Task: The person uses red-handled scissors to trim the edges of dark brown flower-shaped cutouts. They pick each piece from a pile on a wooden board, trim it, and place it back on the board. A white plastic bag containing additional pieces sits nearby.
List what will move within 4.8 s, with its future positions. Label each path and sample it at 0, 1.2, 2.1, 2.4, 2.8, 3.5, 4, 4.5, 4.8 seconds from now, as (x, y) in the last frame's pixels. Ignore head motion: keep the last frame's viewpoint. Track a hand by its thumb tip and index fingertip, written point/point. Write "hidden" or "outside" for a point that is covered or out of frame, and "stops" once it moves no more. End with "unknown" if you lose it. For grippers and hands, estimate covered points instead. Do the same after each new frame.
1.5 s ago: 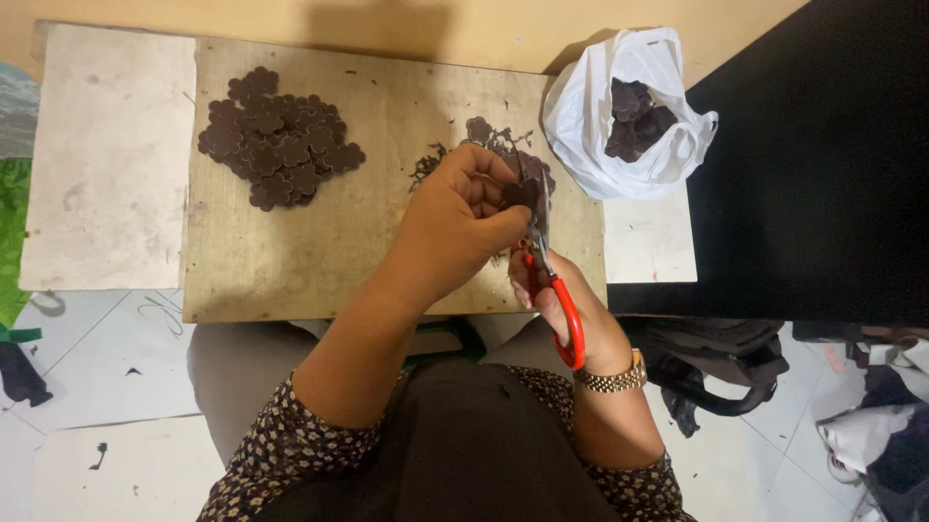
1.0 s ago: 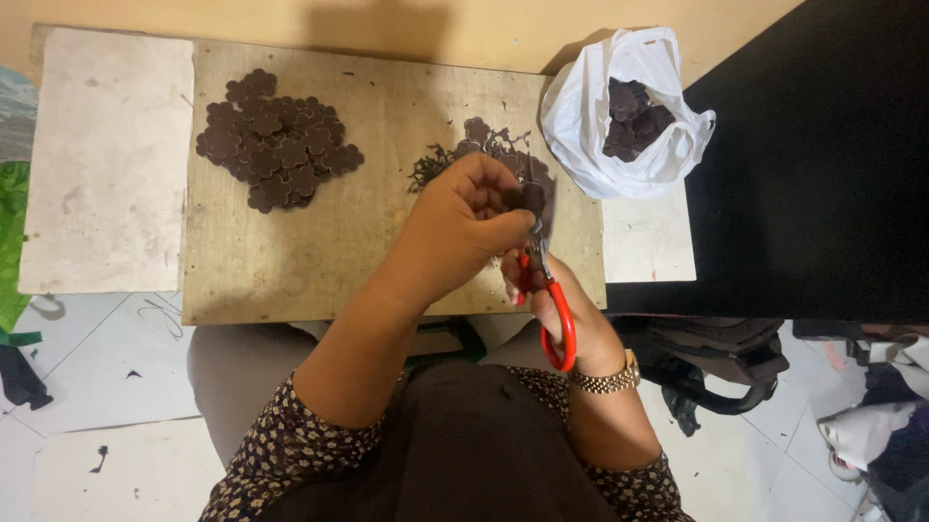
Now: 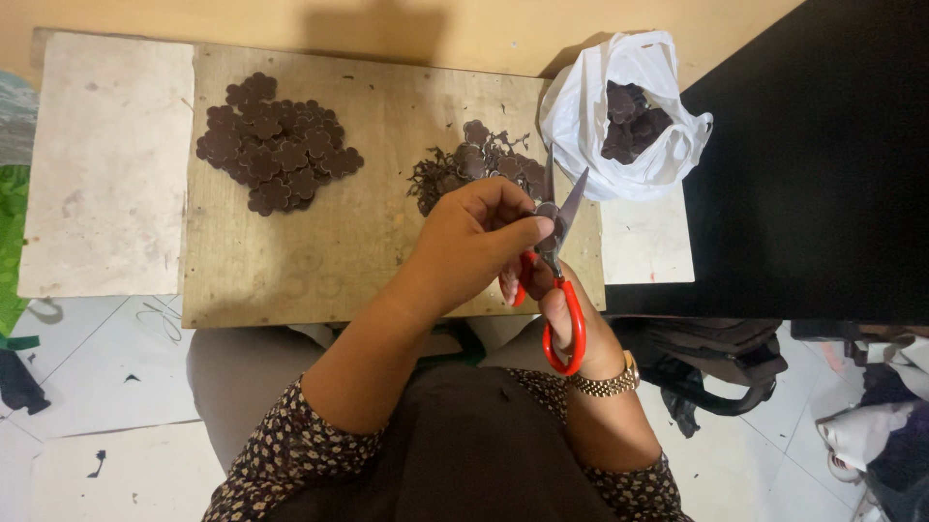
red-handled scissors: (556, 270) (545, 261) (539, 253) (541, 256) (545, 260) (550, 262) (545, 260) stops
dark brown flower cutout: (546, 222) (536, 213) (533, 212) (530, 213) (540, 219) (539, 221) (537, 214) (523, 212) (526, 212)
left hand: (543, 227)/(531, 225) (532, 214)/(520, 210) (532, 203)/(527, 200) (527, 204)/(524, 203) (535, 212)/(531, 213) (535, 210)/(530, 211) (528, 204)/(529, 206) (519, 200)/(516, 199) (524, 197)/(523, 196)
right hand: (560, 298)/(503, 279) (549, 273)/(514, 282) (537, 268)/(498, 249) (537, 270)/(505, 265) (548, 293)/(503, 258) (548, 281)/(514, 274) (545, 282)/(502, 266) (539, 277)/(519, 290) (547, 285)/(502, 268)

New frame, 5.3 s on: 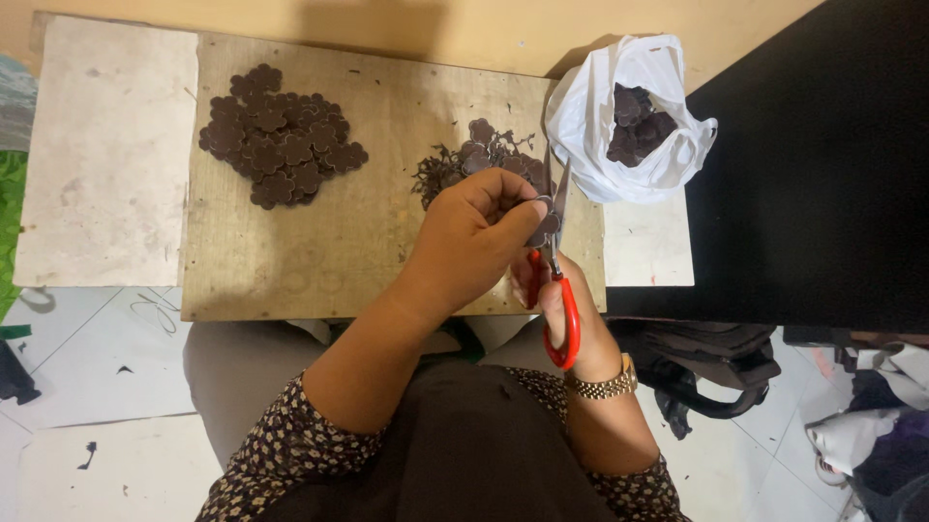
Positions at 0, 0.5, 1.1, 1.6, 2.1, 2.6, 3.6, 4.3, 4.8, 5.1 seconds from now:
red-handled scissors: (555, 261) (565, 240) (545, 243) (555, 243) (534, 254) (537, 250) stops
dark brown flower cutout: (541, 220) (539, 220) (530, 205) (531, 199) (349, 203) hidden hidden hidden hidden hidden
pile of trimmed brown flower cutouts: (280, 139) (280, 139) (280, 139) (280, 139) (280, 139) (272, 133) (287, 127) (286, 148) (290, 160) (287, 161)
left hand: (541, 203)/(537, 203) (533, 208)/(538, 201) (524, 218)/(544, 172) (524, 226)/(545, 167) (355, 186)/(357, 174) (326, 193)/(224, 158) (290, 110)/(195, 71) (336, 89)/(287, 57) (354, 107)/(295, 68) (408, 178)/(377, 144)
right hand: (561, 288)/(523, 285) (567, 256)/(530, 255) (532, 226)/(516, 242) (523, 222)/(514, 212) (503, 241)/(501, 258) (504, 239)/(507, 249) stops

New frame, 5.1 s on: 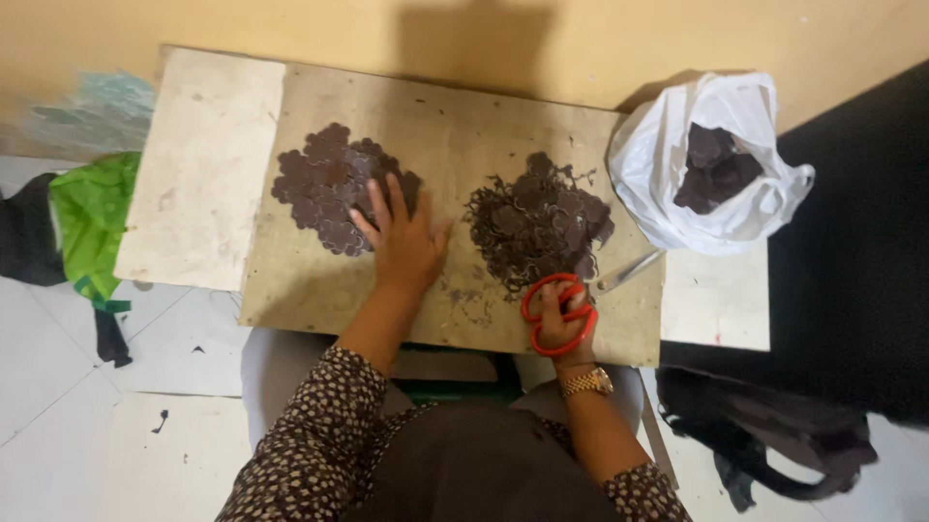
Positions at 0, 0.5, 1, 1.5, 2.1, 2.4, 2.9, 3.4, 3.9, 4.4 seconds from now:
left hand: (453, 217)/(427, 181) (507, 233)/(496, 197) (523, 241)/(518, 209) (548, 259)/(555, 228) (537, 253)/(544, 215) (534, 255)/(547, 217) (549, 243)/(546, 206) (537, 239)/(534, 222) (549, 247)/(551, 233) (548, 242)/(558, 222)

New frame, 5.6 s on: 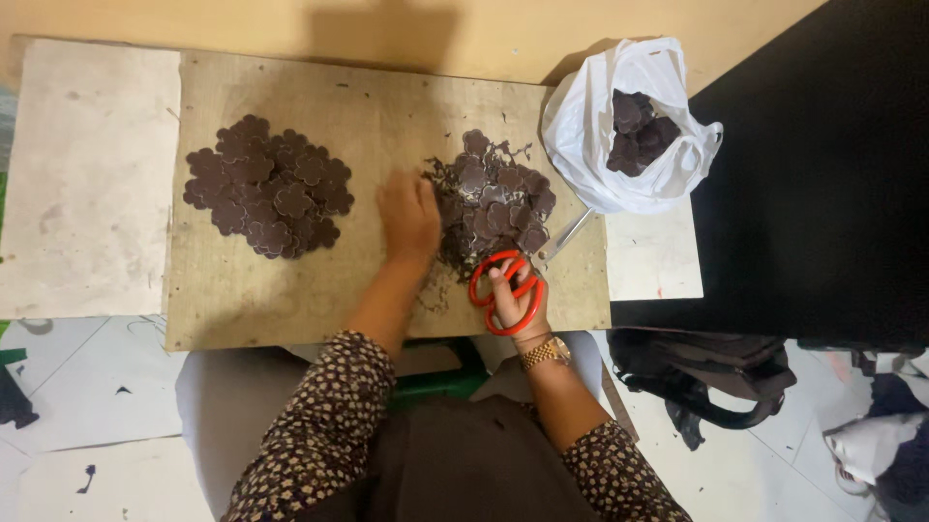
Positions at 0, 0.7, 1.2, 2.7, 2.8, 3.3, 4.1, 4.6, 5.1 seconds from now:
red-handled scissors: (528, 271) (532, 277) (537, 294) (544, 296) (546, 297) (546, 311) (548, 317) (547, 310) (549, 319)
dark brown flower cutout: hidden (535, 142) (622, 221) (538, 201) (541, 207) (537, 207) (546, 220) stops
left hand: (433, 161)/(422, 149) (525, 154)/(520, 132) (590, 237)/(600, 242) (509, 221)/(500, 211) (517, 224)/(503, 217) (523, 230)/(502, 231) (537, 247)/(512, 255) stops
right hand: (488, 257)/(496, 266) (492, 259)/(497, 269) (493, 275)/(494, 247) (493, 329)/(491, 292) (496, 328)/(490, 289) (537, 354)/(487, 287) (557, 366)/(489, 283) (555, 363)/(504, 258) (551, 371)/(498, 311)

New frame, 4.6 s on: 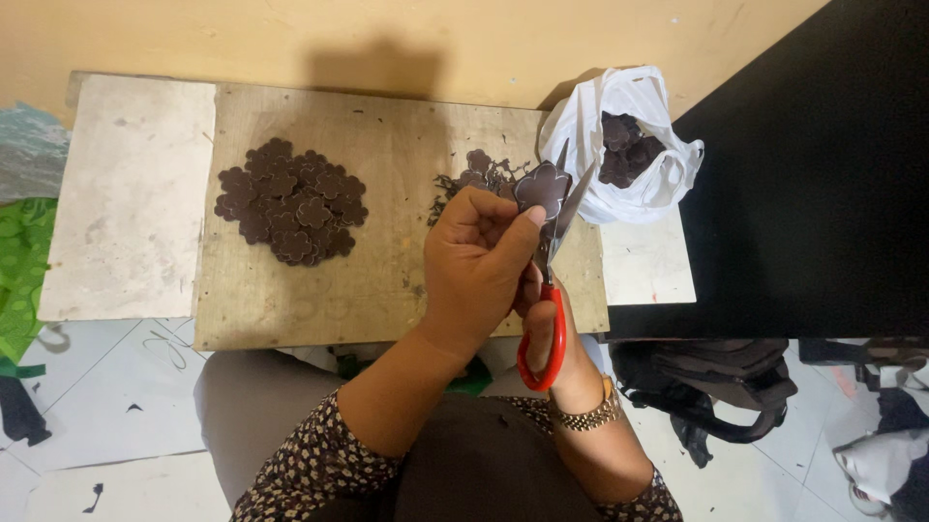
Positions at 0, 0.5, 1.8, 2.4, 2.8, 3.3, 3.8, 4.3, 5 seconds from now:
red-handled scissors: (546, 280) (547, 282) (546, 288) (550, 288) (542, 282) (541, 280) (551, 290) (558, 287) (564, 294)
dark brown flower cutout: (541, 191) (536, 194) (530, 209) (537, 212) (530, 207) (526, 205) (534, 223) (541, 225) (542, 231)
left hand: (535, 216)/(516, 221) (532, 214)/(510, 223) (521, 224)/(503, 224) (525, 229)/(509, 229) (529, 221)/(517, 217) (527, 216)/(521, 206) (534, 233)/(531, 229) (539, 229)/(535, 218) (536, 229)/(539, 228)
right hand: (553, 316)/(508, 242) (549, 317)/(503, 284) (544, 317)/(517, 302) (549, 311)/(517, 301) (537, 307)/(508, 288) (538, 303)/(499, 273) (554, 322)/(503, 280) (563, 315)/(509, 279) (578, 327)/(507, 284)

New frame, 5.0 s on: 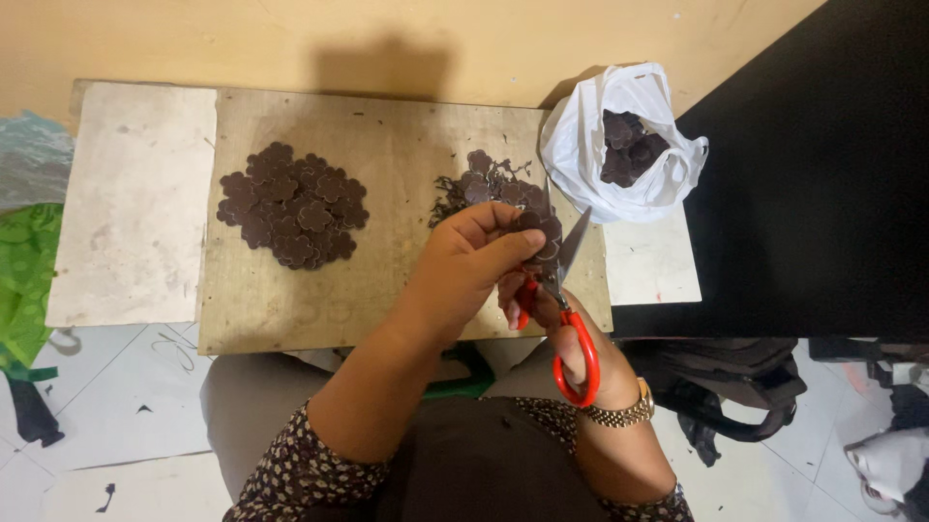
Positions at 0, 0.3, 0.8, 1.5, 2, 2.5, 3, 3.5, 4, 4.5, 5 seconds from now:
red-handled scissors: (560, 302) (552, 299) (553, 293) (554, 285) (557, 281) (551, 281) (542, 281) (541, 278) (548, 285) (543, 285) (539, 278)
dark brown flower cutout: (537, 238) (532, 238) (537, 238) (542, 236) (540, 234) (525, 229) (513, 221) (512, 222) (516, 226) (507, 224) (515, 211)
left hand: (532, 236)/(534, 235) (529, 241)/(530, 241) (533, 239)/(531, 237) (540, 240)/(533, 241) (536, 238)/(531, 238) (521, 225)/(523, 222) (514, 224)/(520, 226) (518, 227)/(523, 230) (522, 228)/(525, 233) (513, 227)/(517, 231) (522, 221)/(525, 223)
right hand: (573, 337)/(504, 291) (549, 327)/(503, 284) (556, 319)/(510, 289) (561, 301)/(516, 293) (557, 295)/(521, 294) (546, 290)/(519, 302) (545, 306)/(495, 265) (536, 304)/(503, 261) (544, 298)/(510, 286) (539, 301)/(521, 306) (533, 296)/(503, 278)

